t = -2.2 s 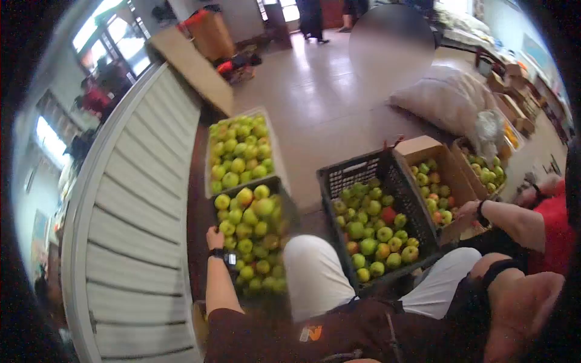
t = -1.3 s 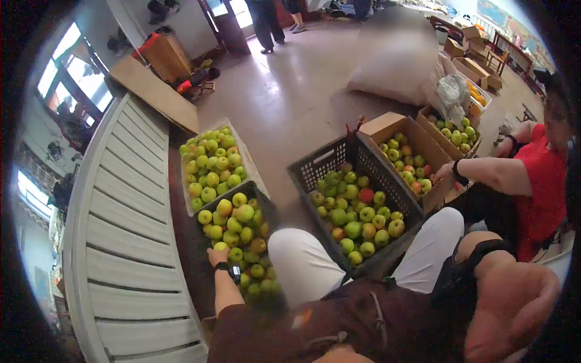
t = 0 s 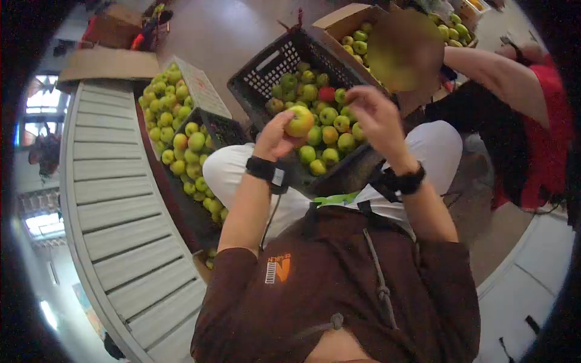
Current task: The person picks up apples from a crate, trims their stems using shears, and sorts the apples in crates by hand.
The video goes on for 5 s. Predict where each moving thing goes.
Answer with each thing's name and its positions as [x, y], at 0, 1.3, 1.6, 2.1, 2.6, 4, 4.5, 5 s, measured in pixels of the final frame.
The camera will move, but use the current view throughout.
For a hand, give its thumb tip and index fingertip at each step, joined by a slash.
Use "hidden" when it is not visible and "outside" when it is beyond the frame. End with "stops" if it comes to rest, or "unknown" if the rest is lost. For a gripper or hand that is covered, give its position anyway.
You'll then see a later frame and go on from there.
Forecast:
yellow-green apple: [299, 121] [304, 131] [310, 141] stops
large green apple: [197, 142] [197, 142] [197, 142] [197, 142] [198, 143] [299, 115] [326, 121] [329, 129]
left hand: [290, 112]/[300, 111] [294, 130]/[298, 126] [282, 128]/[284, 125] [219, 127]/[226, 122] [196, 148]/[189, 140] [296, 101]/[295, 104] [206, 66]/[219, 70] [208, 65]/[220, 68]
right hand: [353, 108]/[349, 95] [303, 120]/[303, 127] [306, 151]/[314, 139] [317, 157]/[315, 143] [310, 165]/[313, 164] [300, 98]/[289, 105] [315, 118]/[325, 116] [314, 156]/[321, 146]

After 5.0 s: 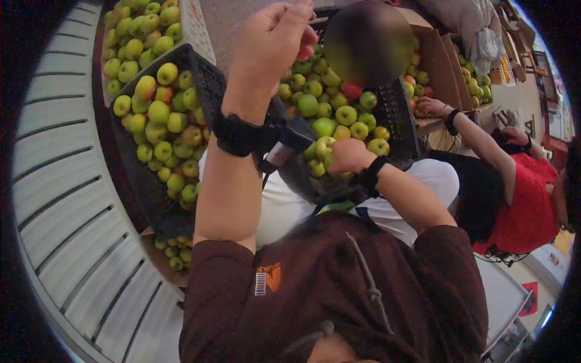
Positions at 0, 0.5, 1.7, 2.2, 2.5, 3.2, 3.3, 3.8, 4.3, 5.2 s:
large green apple: [354, 140] [350, 146] [348, 151] stops
red and yellow apple: [145, 87] [145, 87] [145, 87] [149, 82] [142, 81] [377, 183] [386, 184] [354, 178] [373, 149] hidden
left hand: [303, 5]/[311, 22] [318, 9]/[323, 29] [129, 95]/[126, 99] [156, 76]/[150, 75] [142, 78]/[140, 72] [376, 188]/[388, 167] [395, 180]/[404, 176] [354, 171]/[359, 164] [393, 150]/[387, 150] [378, 86]/[371, 77]
right hand: [334, 169]/[343, 157] [351, 147]/[349, 135] [325, 174]/[335, 172] [323, 175]/[334, 173] [323, 175]/[334, 173] [392, 212]/[392, 152] [402, 204]/[394, 156] [365, 189]/[362, 159] [369, 161]/[373, 134] [368, 131]/[368, 120]

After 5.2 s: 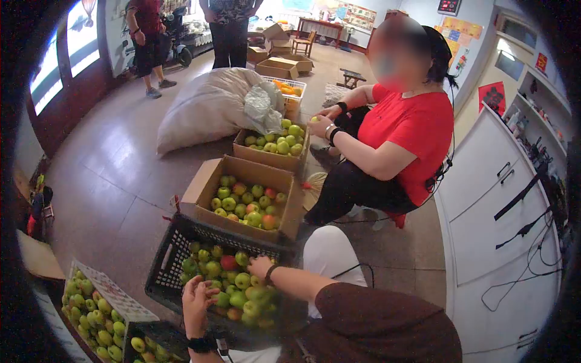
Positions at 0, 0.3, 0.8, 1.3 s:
left hand: [201, 283]/[200, 277] [201, 283]/[200, 277] [198, 283]/[202, 283] [190, 281]/[197, 291]
right hand: [258, 276]/[252, 270] [252, 267]/[249, 264] [260, 295]/[248, 283] [269, 303]/[256, 290]

